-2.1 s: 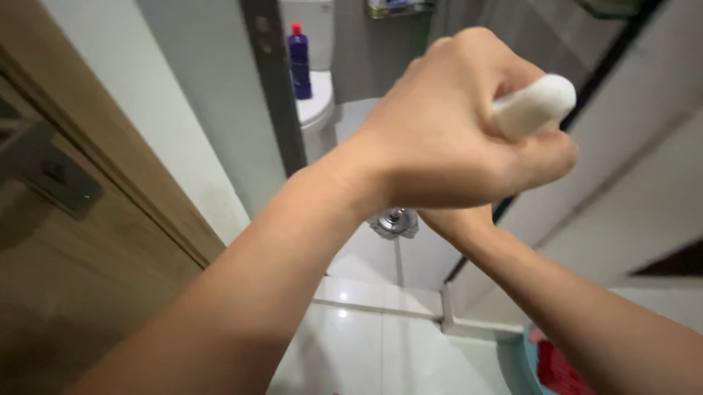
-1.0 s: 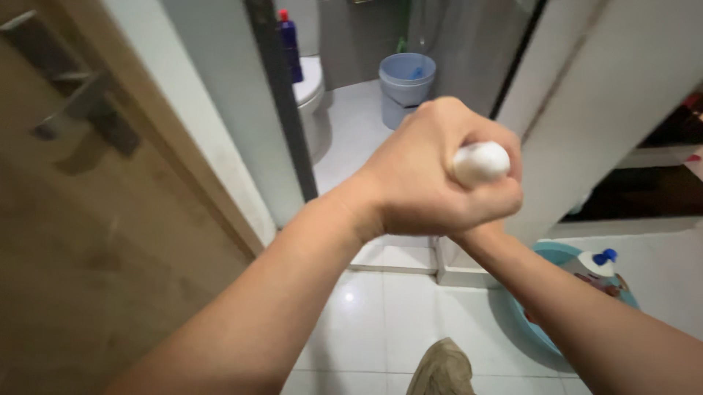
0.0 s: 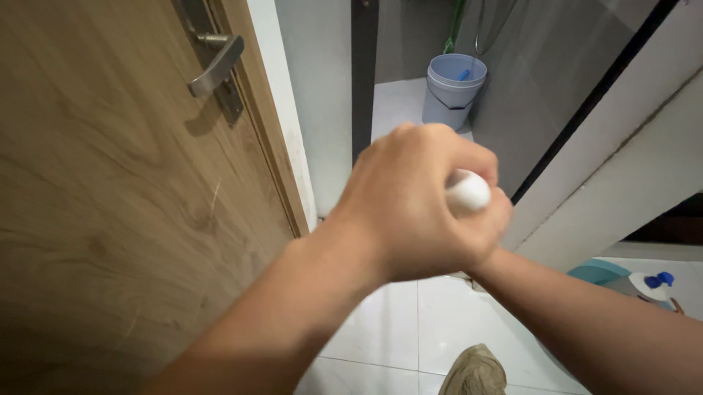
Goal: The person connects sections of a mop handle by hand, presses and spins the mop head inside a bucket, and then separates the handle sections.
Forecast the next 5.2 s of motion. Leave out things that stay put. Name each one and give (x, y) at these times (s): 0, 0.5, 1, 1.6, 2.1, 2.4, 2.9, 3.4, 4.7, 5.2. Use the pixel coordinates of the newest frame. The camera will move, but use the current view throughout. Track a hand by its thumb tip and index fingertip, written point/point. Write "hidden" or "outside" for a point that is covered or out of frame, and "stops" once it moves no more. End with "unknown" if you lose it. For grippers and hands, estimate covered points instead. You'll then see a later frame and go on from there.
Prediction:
spin mop with white and purple handle: (464, 194) (472, 195) (500, 195) (439, 189) (440, 114) (468, 135) (427, 71) (436, 74) (433, 50) (422, 40)
left hand: (495, 206)/(478, 214) (528, 246)/(513, 242) (571, 269)/(538, 264) (495, 217)/(480, 230) (525, 140)/(465, 179) (507, 136)/(476, 165) (441, 78)/(438, 82) (456, 61)/(448, 62) (444, 35)/(444, 28) (435, 49)/(431, 44)
right hand: (434, 182)/(422, 192) (431, 183)/(415, 164) (436, 194)/(421, 160) (406, 197)/(429, 170) (389, 181)/(396, 166) (404, 174)/(397, 163) (419, 189)/(421, 164) (423, 103)/(426, 87) (419, 72)/(419, 65) (447, 95)/(445, 90)

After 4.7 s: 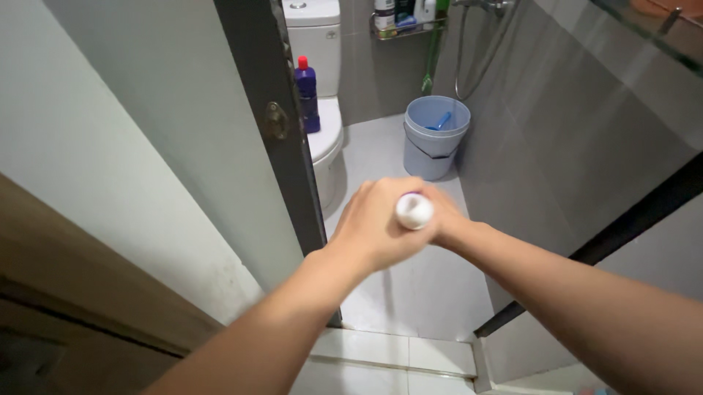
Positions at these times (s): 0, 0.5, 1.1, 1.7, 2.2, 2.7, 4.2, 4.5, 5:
spin mop with white and purple handle: (412, 208) (391, 220) (391, 167) (405, 211) (364, 177) (437, 237) outside outside outside
left hand: (429, 221)/(427, 202) (414, 241)/(407, 225) (398, 183)/(399, 169) (421, 233)/(419, 214) (371, 194)/(371, 178) (505, 306)/(491, 274) unknown
right hand: (393, 221)/(392, 203) (436, 246)/(433, 227) (456, 232)/(449, 222) (458, 237)/(450, 230) (460, 243)/(448, 238) (426, 258)/(414, 218) outside outside outside

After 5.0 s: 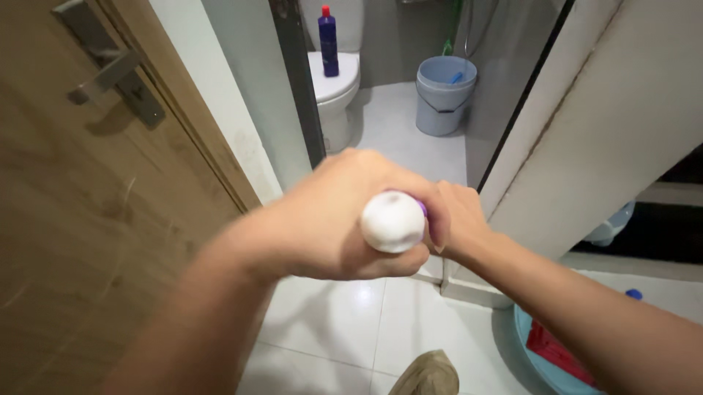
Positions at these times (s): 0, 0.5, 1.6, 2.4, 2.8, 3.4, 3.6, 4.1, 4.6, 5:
spin mop with white and purple handle: (402, 219) (445, 241) (501, 221) (473, 211) (506, 136) (498, 185) (499, 180) (444, 130) (456, 135) (410, 114)
left hand: (413, 252)/(426, 236) (477, 281)/(490, 267) (529, 246)/(537, 221) (491, 248)/(489, 223) (521, 160)/(513, 152) (515, 210)/(512, 191) (560, 181)/(548, 168) (454, 139)/(452, 129) (493, 140)/(486, 125) (432, 120)/(430, 115)
right hand: (412, 226)/(412, 217) (443, 245)/(445, 230) (432, 217)/(421, 207) (475, 257)/(460, 233) (489, 244)/(475, 235) (493, 219)/(477, 204) (486, 210)/(476, 198) (511, 194)/(494, 190) (444, 166)/(436, 156) (455, 161)/(443, 146)

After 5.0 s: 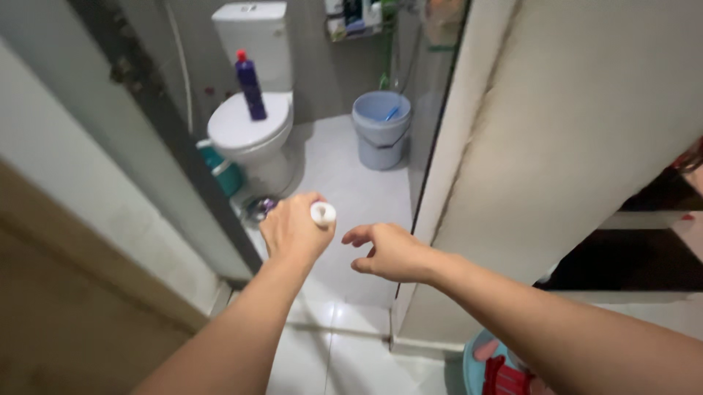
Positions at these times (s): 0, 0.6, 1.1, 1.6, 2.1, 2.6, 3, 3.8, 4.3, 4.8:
spin mop with white and purple handle: (297, 211) (333, 183) (292, 178) (272, 167) (240, 165) (279, 189) (302, 207) (278, 218) (271, 166) (237, 203)
left hand: (324, 216)/(323, 208) (360, 195)/(353, 187) (313, 188)/(310, 180) (291, 171)/(289, 163) (252, 173)/(247, 163) (317, 192)/(310, 184) (355, 221)/(353, 207) (287, 232)/(285, 209) (273, 167)/(267, 159) (230, 211)/(229, 200)
right hand: (357, 266)/(345, 240) (359, 216)/(353, 204) (362, 199)/(353, 194) (355, 197)/(345, 193) (367, 192)/(359, 187) (345, 213)/(337, 202) (312, 218)/(289, 202) (272, 228)/(275, 215) (337, 221)/(330, 205) (313, 218)/(305, 210)

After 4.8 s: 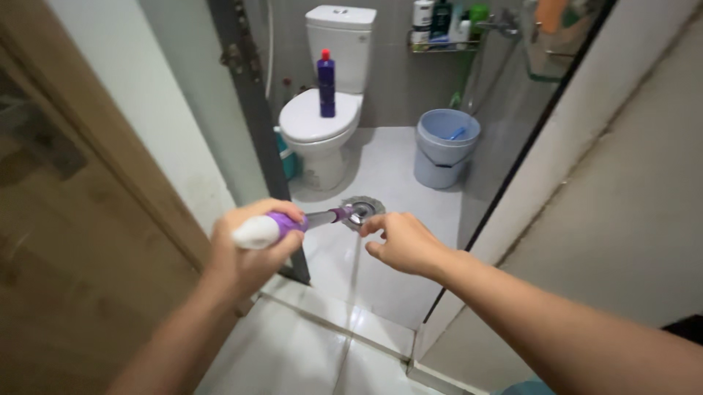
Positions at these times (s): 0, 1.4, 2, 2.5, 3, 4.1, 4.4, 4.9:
spin mop with white and purple handle: (308, 222) (247, 229) (282, 227) (308, 242) (177, 282) (165, 349) (220, 365) (270, 385)
left hand: (299, 228)/(300, 217) (193, 213)/(199, 196) (235, 261)/(247, 233) (257, 263)/(273, 246) (35, 343)/(51, 314) outside outside outside
right hand: (372, 247)/(366, 235) (326, 274)/(319, 229) (307, 253)/(321, 250) (342, 262)/(352, 262) (265, 292)/(275, 293) (239, 327)/(253, 327) (286, 339)/(292, 339) (313, 352)/(317, 348)

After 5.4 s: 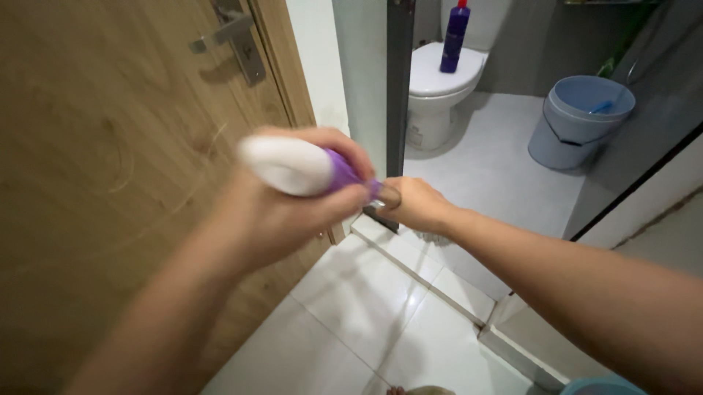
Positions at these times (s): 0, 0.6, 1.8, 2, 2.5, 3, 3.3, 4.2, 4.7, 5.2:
spin mop with white and purple handle: (365, 189) (449, 140) (478, 88) (482, 98) (468, 91) (507, 66) (492, 106) (504, 116) (542, 74) (473, 104)
left hand: (371, 194)/(370, 184) (448, 151)/(442, 138) (473, 98)/(475, 92) (476, 115)/(478, 104) (507, 72)/(504, 66) (527, 48)/(517, 43) (511, 95)/(511, 85) (568, 124)/(552, 112) (640, 54)/(622, 33) (485, 117)/(484, 105)
right hand: (380, 214)/(387, 199) (501, 236)/(507, 213) (525, 162)/(522, 156) (526, 169)/(524, 165) (464, 138)/(467, 121) (448, 118)/(443, 107) (452, 138)/(444, 131) (493, 143)/(486, 131) (510, 108)/(502, 88) (487, 167)/(485, 156)

